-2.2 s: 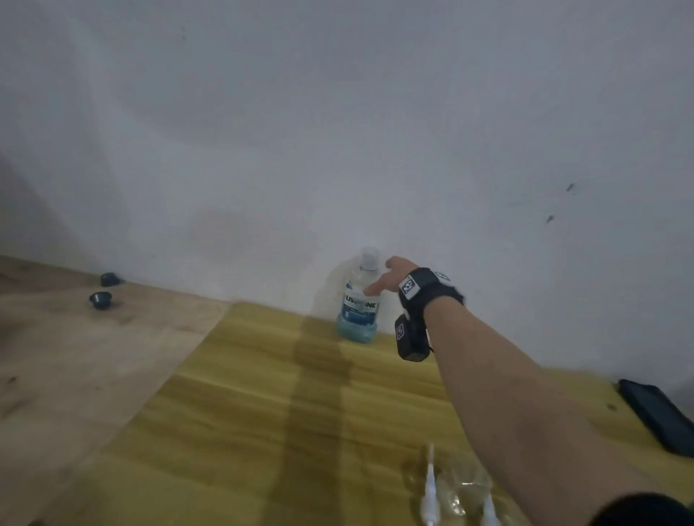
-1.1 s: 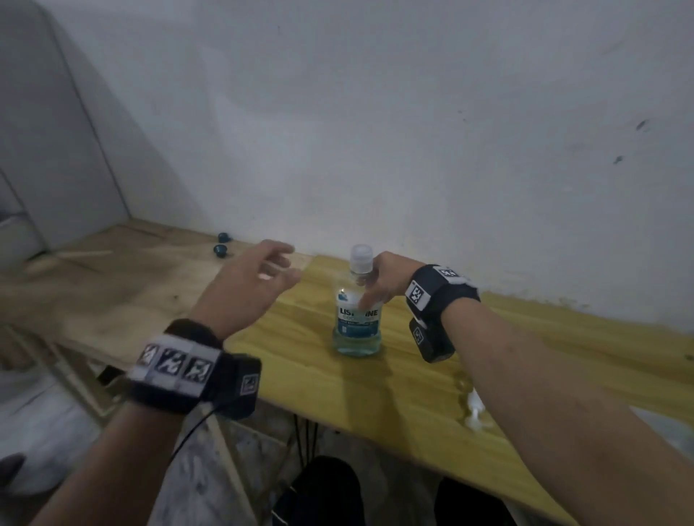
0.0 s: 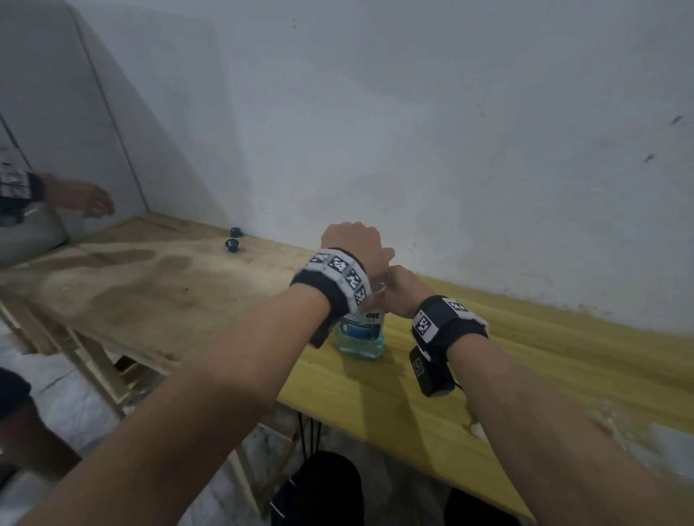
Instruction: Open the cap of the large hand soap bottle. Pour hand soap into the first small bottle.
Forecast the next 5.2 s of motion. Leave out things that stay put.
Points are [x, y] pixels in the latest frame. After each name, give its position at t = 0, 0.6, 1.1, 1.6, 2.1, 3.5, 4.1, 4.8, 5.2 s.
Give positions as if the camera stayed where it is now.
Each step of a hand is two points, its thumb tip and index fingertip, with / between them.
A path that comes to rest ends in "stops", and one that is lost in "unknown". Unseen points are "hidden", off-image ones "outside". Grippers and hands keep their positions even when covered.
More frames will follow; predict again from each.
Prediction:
large clear Listerine bottle: [362, 320] [364, 315] [363, 313] [374, 308] [551, 255] [506, 300] [479, 330] [468, 335] [465, 331]
translucent white bottle cap: hidden [373, 254] [368, 251] [358, 196] hidden hidden hidden hidden hidden
small clear rounded bottle: [523, 395] [523, 395] [523, 395] [523, 395] [523, 395] [405, 350] [398, 347] stops
left hand: [385, 247]/[362, 255] [379, 267]/[391, 249] [379, 269]/[377, 243] [384, 205]/[353, 190] [343, 362]/[345, 359] [411, 354]/[401, 340] [397, 355]/[389, 327] stops
right hand: [360, 308]/[364, 288] [364, 313]/[361, 288] [356, 323]/[359, 301] [366, 319]/[374, 310] [538, 271]/[556, 264] [505, 317]/[518, 295] [495, 343]/[496, 328] [481, 344]/[472, 328] [480, 336]/[475, 326]

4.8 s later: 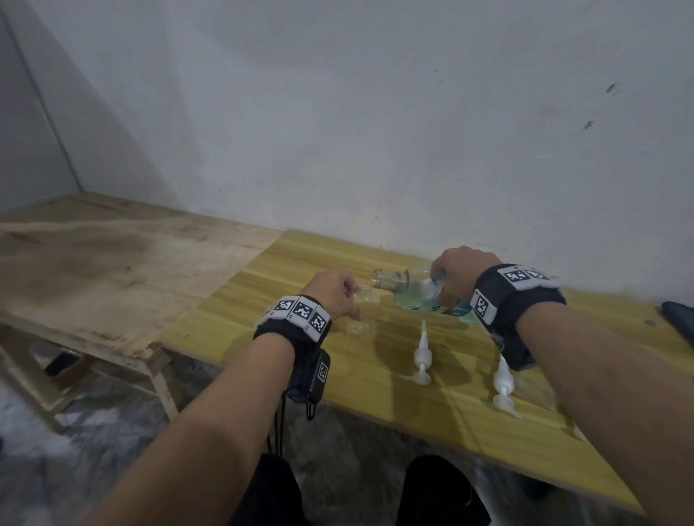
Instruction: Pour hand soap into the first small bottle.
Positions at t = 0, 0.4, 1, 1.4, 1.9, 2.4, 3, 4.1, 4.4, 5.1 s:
large clear Listerine bottle: [432, 294] [428, 290] [427, 285] [426, 285] [427, 284] stops
right hand: [445, 301]/[436, 288] [444, 293]/[438, 285] [442, 285]/[440, 279] [435, 285]/[438, 277] [445, 289]/[443, 280] [446, 288]/[448, 280] [447, 285]/[448, 281] [438, 281]/[445, 275] stops

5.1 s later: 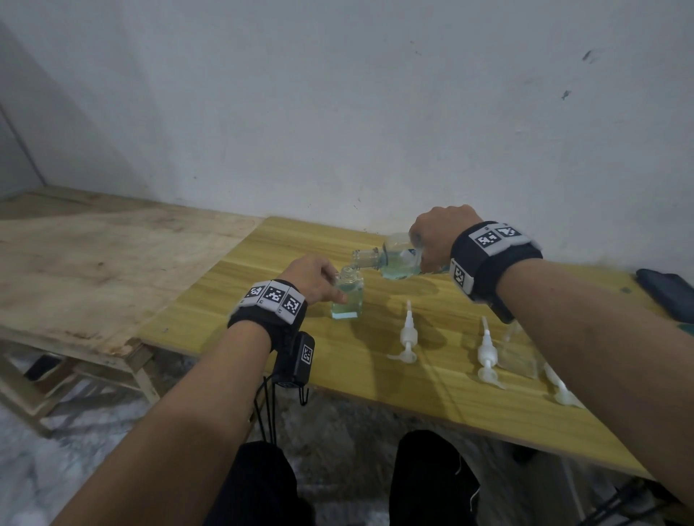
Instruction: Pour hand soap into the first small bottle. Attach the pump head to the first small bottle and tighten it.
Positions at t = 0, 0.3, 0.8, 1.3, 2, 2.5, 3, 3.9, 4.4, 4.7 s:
large clear Listerine bottle: [410, 258] [411, 258] [413, 263] [428, 242] stops
white pump head: [409, 335] [409, 335] [409, 335] [409, 335] [409, 335] [399, 339] [364, 223] [352, 255] [350, 260] [350, 260]
right hand: [424, 260]/[431, 255] [425, 259]/[428, 253] [427, 277]/[424, 263] [421, 260]/[430, 243] [412, 252]/[404, 245] [399, 340]/[400, 331] [358, 202]/[368, 209] [344, 262]/[355, 262] [350, 282]/[359, 264] [350, 287]/[357, 267]

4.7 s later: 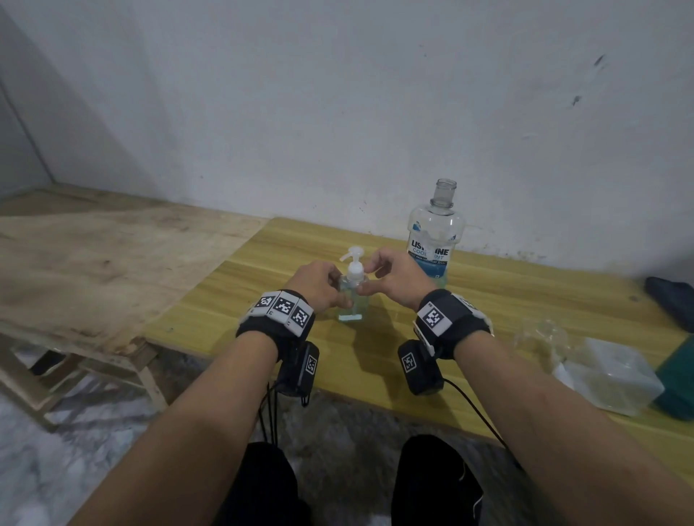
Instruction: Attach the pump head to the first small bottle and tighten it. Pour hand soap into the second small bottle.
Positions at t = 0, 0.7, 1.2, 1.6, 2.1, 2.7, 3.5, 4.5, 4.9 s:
large clear Listerine bottle: [433, 241] [433, 241] [433, 241] [433, 241] [433, 241] [433, 241] [433, 241] [432, 245] [450, 224]
small clear rounded bottle: [351, 298] [353, 299] [355, 299] [354, 302] [357, 306] [376, 269] [374, 280] [376, 295] [354, 291]
white pump head: [356, 264] [356, 266] [358, 266] [359, 267] [355, 263] [380, 224] [377, 239] [381, 261] [356, 258]
left hand: [354, 306]/[342, 288] [353, 308]/[344, 293] [353, 309]/[346, 295] [356, 310]/[346, 294] [355, 311]/[349, 299] [370, 270]/[380, 262] [377, 280]/[375, 270] [375, 304]/[377, 269] [352, 299]/[354, 263]
right hand: [356, 291]/[363, 270] [355, 288]/[361, 273] [345, 281]/[350, 275] [341, 282]/[355, 276] [341, 274]/[365, 288] [365, 237]/[372, 191] [365, 241]/[368, 249] [416, 263]/[434, 247] [434, 237]/[448, 223]

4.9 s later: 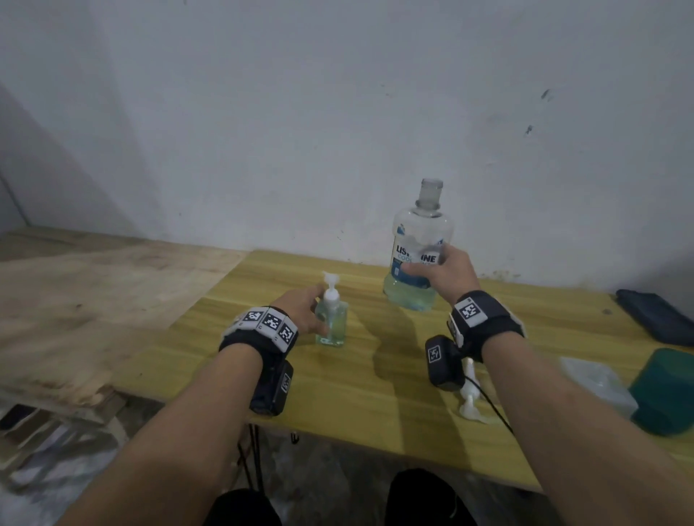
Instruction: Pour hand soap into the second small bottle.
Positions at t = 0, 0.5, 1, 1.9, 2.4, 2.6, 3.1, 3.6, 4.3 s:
large clear Listerine bottle: [418, 252] [536, 214] [603, 248] [476, 295] [464, 302] [467, 300] [466, 295] [466, 292] [465, 289]
small clear square bottle: [514, 370] [514, 370] [510, 337] [399, 328] stops
left hand: [328, 331]/[330, 294] [436, 353]/[416, 320] [526, 356]/[504, 326] [410, 335]/[392, 296] [393, 336]/[389, 313] [393, 335]/[388, 316] stops
right hand: [404, 265]/[418, 251] [508, 233]/[528, 206] [574, 270]/[586, 250] [496, 315]/[479, 291] [485, 311]/[467, 292] [483, 309]/[470, 291] [484, 300]/[474, 287] [485, 296]/[474, 285] [484, 292]/[477, 284]

